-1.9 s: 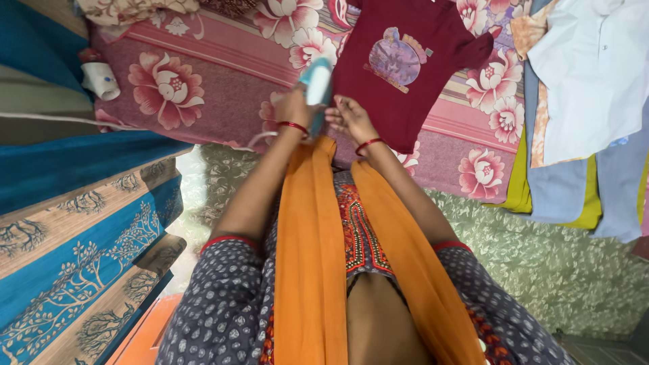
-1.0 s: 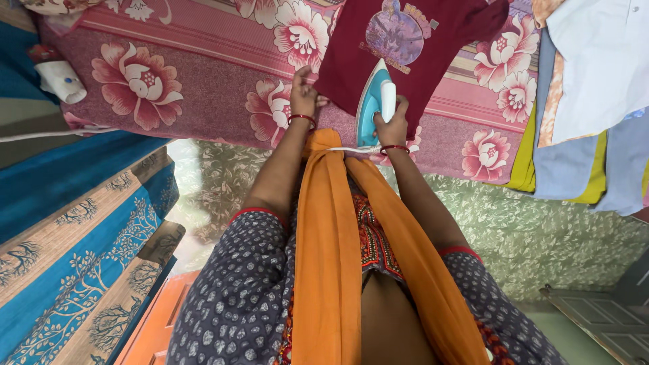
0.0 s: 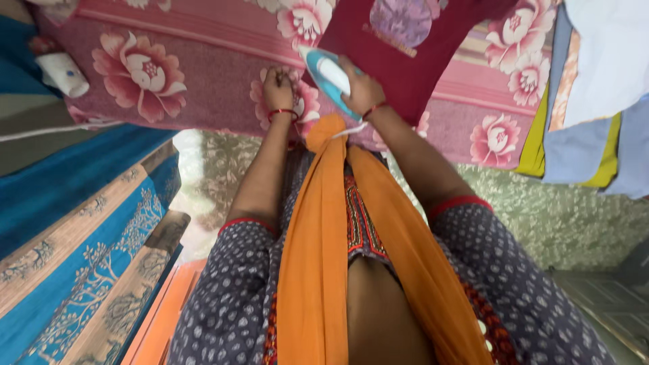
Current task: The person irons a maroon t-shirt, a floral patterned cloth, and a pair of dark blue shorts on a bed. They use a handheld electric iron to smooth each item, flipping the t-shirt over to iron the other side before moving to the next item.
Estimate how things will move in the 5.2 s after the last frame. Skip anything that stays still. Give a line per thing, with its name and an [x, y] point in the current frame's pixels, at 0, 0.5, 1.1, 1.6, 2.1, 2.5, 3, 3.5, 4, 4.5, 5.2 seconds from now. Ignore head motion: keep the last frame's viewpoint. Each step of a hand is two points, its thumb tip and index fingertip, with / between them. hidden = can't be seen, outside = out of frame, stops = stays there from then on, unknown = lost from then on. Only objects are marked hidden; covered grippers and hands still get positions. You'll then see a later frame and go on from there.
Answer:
teal and white electric iron: [332, 80] [370, 84] [367, 95] [406, 108] [439, 67] [464, 35] [380, 18] outside outside outside outside
maroon printed t-shirt: [393, 35] [388, 45] [378, 45] [385, 40] [385, 40] [385, 40] [385, 40] [398, 36] [403, 54] [413, 42] [405, 38]
left hand: [286, 80]/[286, 75] [304, 74]/[304, 79] [316, 78]/[311, 86] [339, 102]/[313, 83] [337, 101]/[313, 82] [337, 86]/[313, 83] [341, 74]/[319, 75] outside outside outside outside
right hand: [345, 97]/[343, 62] [379, 99]/[389, 66] [378, 111]/[387, 79] [408, 124]/[429, 101] [444, 80]/[469, 53] [466, 44]/[490, 20] [374, 17]/outside outside outside outside outside

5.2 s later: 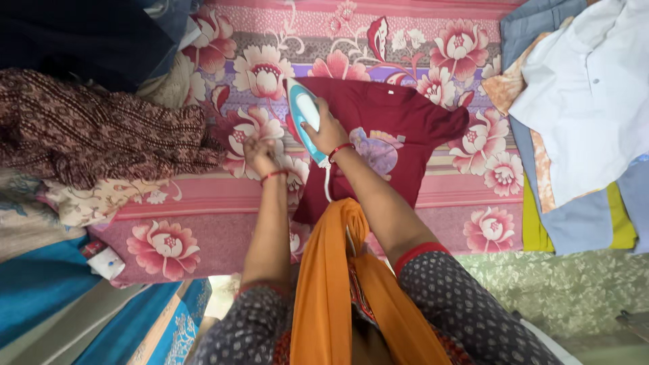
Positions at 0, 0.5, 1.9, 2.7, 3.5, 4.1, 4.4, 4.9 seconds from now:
teal and white electric iron: [307, 120] [356, 165] [343, 239] [392, 180] [393, 173] [438, 190] [428, 199] [422, 189]
maroon printed t-shirt: [369, 152] [369, 152] [369, 152] [369, 152] [369, 152] [369, 152] [369, 152] [356, 163]
left hand: [268, 143]/[256, 135] [331, 131]/[327, 111] [295, 209]/[292, 203] [387, 245]/[385, 240] [336, 212]/[307, 189] [343, 197]/[331, 181] [393, 125]/[384, 113] [424, 126]/[409, 119]
right hand: [304, 124]/[318, 97] [352, 169]/[370, 150] [345, 247]/[345, 221] [391, 186]/[402, 163] [395, 176]/[407, 152] [438, 190]/[459, 179] [427, 202]/[446, 191] [418, 196]/[435, 184]

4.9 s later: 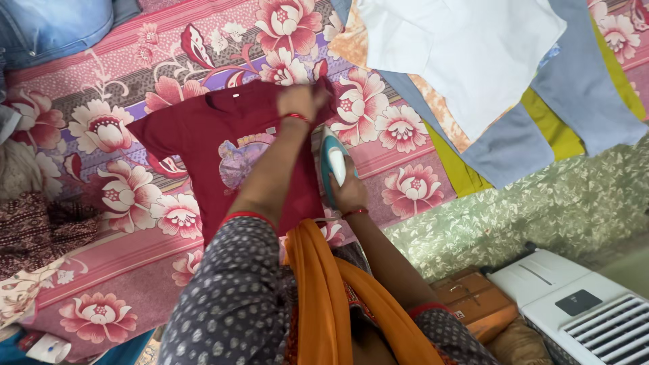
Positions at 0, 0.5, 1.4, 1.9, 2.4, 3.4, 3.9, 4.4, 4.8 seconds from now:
teal and white electric iron: [334, 166] [338, 173] [304, 134] [328, 115] [342, 130] [286, 133] [319, 138] [333, 138] [343, 125]
left hand: [321, 93]/[303, 90] [339, 117]/[340, 115] [263, 82]/[260, 77] [201, 173]/[198, 169] [155, 237]/[139, 221] [256, 197]/[258, 175] [255, 192]/[256, 171] [260, 187]/[260, 165] [261, 188]/[262, 166]
right hand: [330, 175]/[346, 155] [332, 174]/[350, 155] [300, 141]/[318, 122] [326, 115]/[348, 110] [345, 126]/[365, 116] [284, 137]/[303, 117] [320, 138]/[344, 126] [333, 134]/[357, 122] [342, 119]/[364, 108]

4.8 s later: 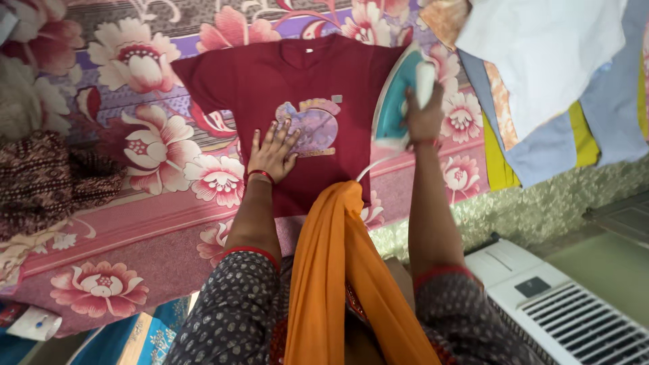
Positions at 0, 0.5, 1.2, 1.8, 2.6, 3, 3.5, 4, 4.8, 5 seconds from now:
teal and white electric iron: [404, 95] [336, 81] [327, 136] [320, 142] [315, 165] [323, 220] [357, 208] [440, 174] [438, 211] [438, 211]
maroon printed t-shirt: [307, 127] [307, 127] [307, 127] [307, 127] [307, 127] [307, 127] [294, 115] [292, 88] [276, 134] [282, 156]
left hand: [292, 153]/[297, 128] [296, 151]/[300, 127] [297, 150]/[300, 127] [301, 151]/[301, 126] [304, 148]/[264, 115] [279, 174]/[244, 170] [231, 193]/[232, 198] [343, 172]/[349, 150] [323, 245]/[318, 240] [292, 283]/[287, 279]
right hand: [408, 89]/[428, 81] [351, 73]/[371, 59] [338, 131]/[364, 114] [336, 140]/[349, 111] [329, 140]/[336, 109] [328, 206]/[322, 179] [345, 179]/[352, 155] [412, 135]/[431, 119] [324, 119]/[323, 110] [335, 103]/[337, 88]

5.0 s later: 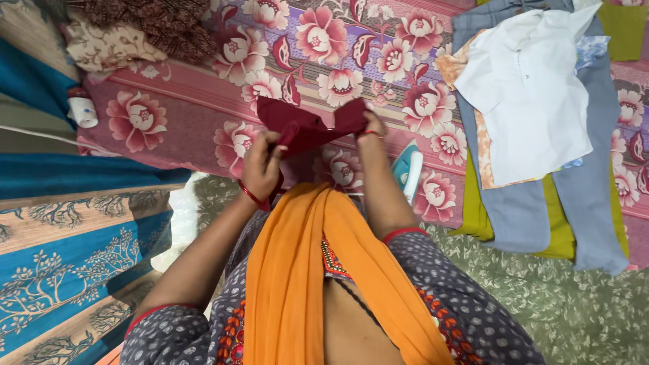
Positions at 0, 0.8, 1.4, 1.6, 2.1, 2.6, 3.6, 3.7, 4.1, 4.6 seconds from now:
teal and white electric iron: [408, 172] [408, 172] [408, 172] [408, 172] [408, 172] [408, 172] [368, 161] [349, 150] [307, 163] [282, 176]
maroon printed t-shirt: [309, 125] [347, 170] [336, 138] [335, 135] [332, 135] [327, 136] [306, 135] stops
left hand: [278, 149]/[278, 141] [258, 119]/[253, 114] [275, 140]/[262, 131] [272, 159]/[262, 152] [256, 147]/[256, 150] [259, 155]/[259, 159] [264, 164]/[264, 159] [275, 169]/[276, 161] [330, 243]/[338, 243] [311, 220]/[317, 216]
right hand: [362, 106]/[368, 102] [464, 147]/[467, 153] [367, 181]/[379, 175] [352, 206]/[375, 198] [357, 205]/[363, 205] [349, 204]/[350, 208] [379, 176]/[386, 177] [366, 169]/[375, 164] [335, 176]/[339, 166] [313, 191]/[316, 182]

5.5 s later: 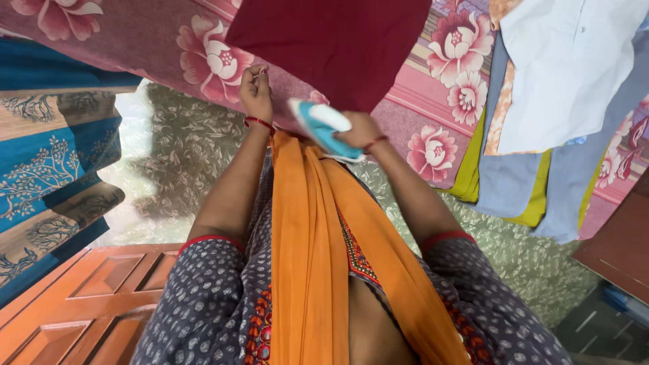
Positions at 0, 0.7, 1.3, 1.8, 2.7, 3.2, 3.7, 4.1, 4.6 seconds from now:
teal and white electric iron: [327, 128] [271, 59] [325, 30] outside outside [357, 18] outside outside [391, 14]
maroon printed t-shirt: [335, 39] [350, 42] [364, 28] [364, 26] [383, 18] [399, 8] stops
left hand: [262, 72]/[264, 68] [243, 69]/[231, 62] [245, 70]/[239, 67] [250, 62]/[243, 63] [308, 14]/[293, 44] [298, 4]/[294, 48] outside/[291, 40] stops
right hand: [333, 135]/[336, 120] [280, 73]/[287, 60] [328, 45]/[339, 34] outside outside [363, 37]/[373, 29] outside outside [389, 23]/[410, 24]

